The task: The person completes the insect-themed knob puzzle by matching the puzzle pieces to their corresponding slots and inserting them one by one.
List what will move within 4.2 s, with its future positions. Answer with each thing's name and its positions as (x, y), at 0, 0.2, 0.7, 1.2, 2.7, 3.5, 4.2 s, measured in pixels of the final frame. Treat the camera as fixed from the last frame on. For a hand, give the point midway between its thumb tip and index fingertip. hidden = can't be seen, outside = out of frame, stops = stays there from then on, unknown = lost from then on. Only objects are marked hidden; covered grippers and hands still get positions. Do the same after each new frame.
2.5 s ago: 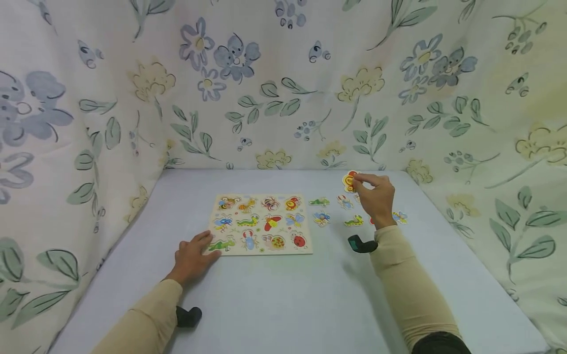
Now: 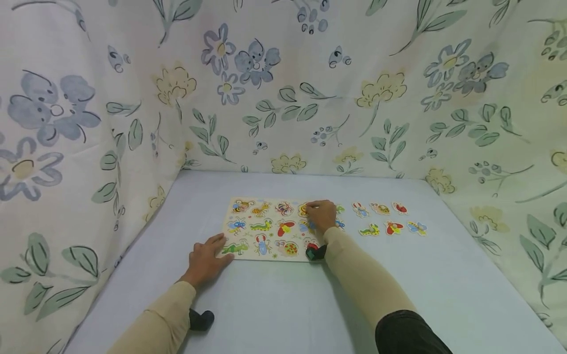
blue winged insect puzzle piece: (340, 225) (340, 225) (340, 225) hidden (332, 214) (300, 195) (259, 194)
right hand: (306, 207) (306, 207) (305, 208) (318, 197) (334, 215) (299, 191) (260, 194)

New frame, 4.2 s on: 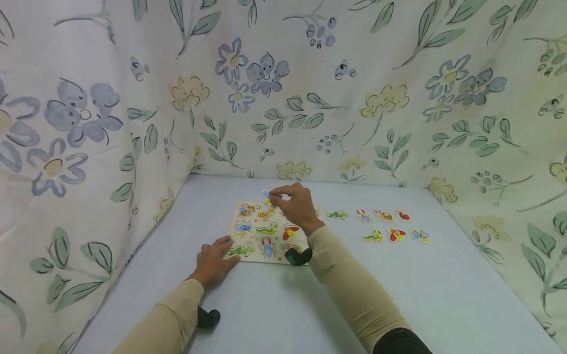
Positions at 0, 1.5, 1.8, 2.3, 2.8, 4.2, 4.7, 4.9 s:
blue winged insect puzzle piece: (268, 197) (240, 231) stops
right hand: (269, 196) (239, 228) (237, 229) (241, 223) (259, 214) (373, 206) (375, 223) (376, 228)

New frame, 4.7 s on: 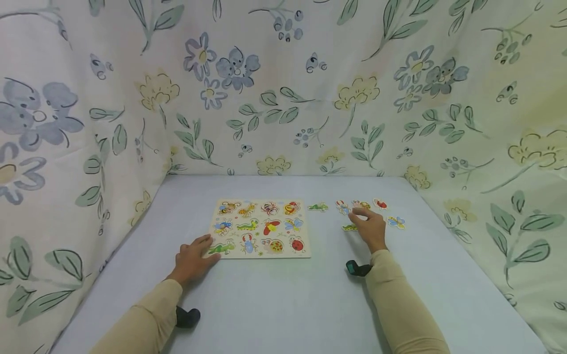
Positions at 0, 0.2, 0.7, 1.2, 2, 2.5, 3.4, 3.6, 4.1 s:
green caterpillar puzzle piece: (350, 227) (350, 227) (349, 227) (346, 209) (309, 182) (279, 179) (244, 198) (242, 210) (240, 227)
right hand: (352, 213) (353, 219) (354, 225) (352, 207) (316, 178) (283, 177) (245, 197) (243, 206) (242, 224)

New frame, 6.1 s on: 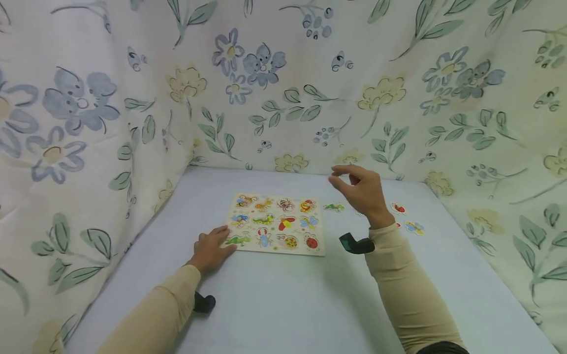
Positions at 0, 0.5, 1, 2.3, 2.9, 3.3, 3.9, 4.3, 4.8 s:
red-winged firefly puzzle piece: (390, 228) (390, 228) (390, 228) (393, 211) (384, 185) (359, 175) (301, 180) (286, 197) (284, 214)
right hand: (332, 175) (390, 176) (396, 203) (399, 208) (390, 181) (366, 172) (304, 177) (288, 192) (283, 210)

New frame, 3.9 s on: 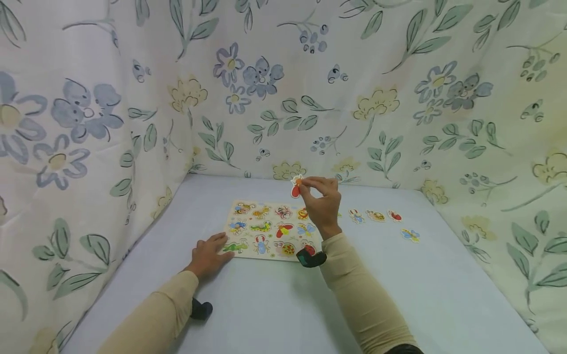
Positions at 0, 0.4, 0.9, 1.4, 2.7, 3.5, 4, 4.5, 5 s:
red-winged firefly puzzle piece: (298, 186) (284, 203) (282, 220) (282, 230) stops
right hand: (300, 183) (286, 198) (281, 217) (280, 227) (334, 181) (407, 194) (417, 225) (417, 234) (418, 227)

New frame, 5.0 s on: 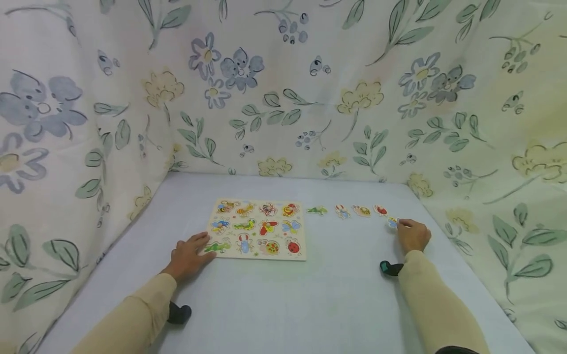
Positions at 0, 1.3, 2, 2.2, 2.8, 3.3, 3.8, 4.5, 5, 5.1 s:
blue and yellow butterfly puzzle piece: (393, 224) (368, 205) (301, 205) (291, 206) (282, 207) (287, 213) (286, 227) stops
right hand: (402, 223) (380, 204) (312, 205) (300, 205) (289, 205) (291, 213) (291, 225) (293, 221) (314, 203) (317, 203)

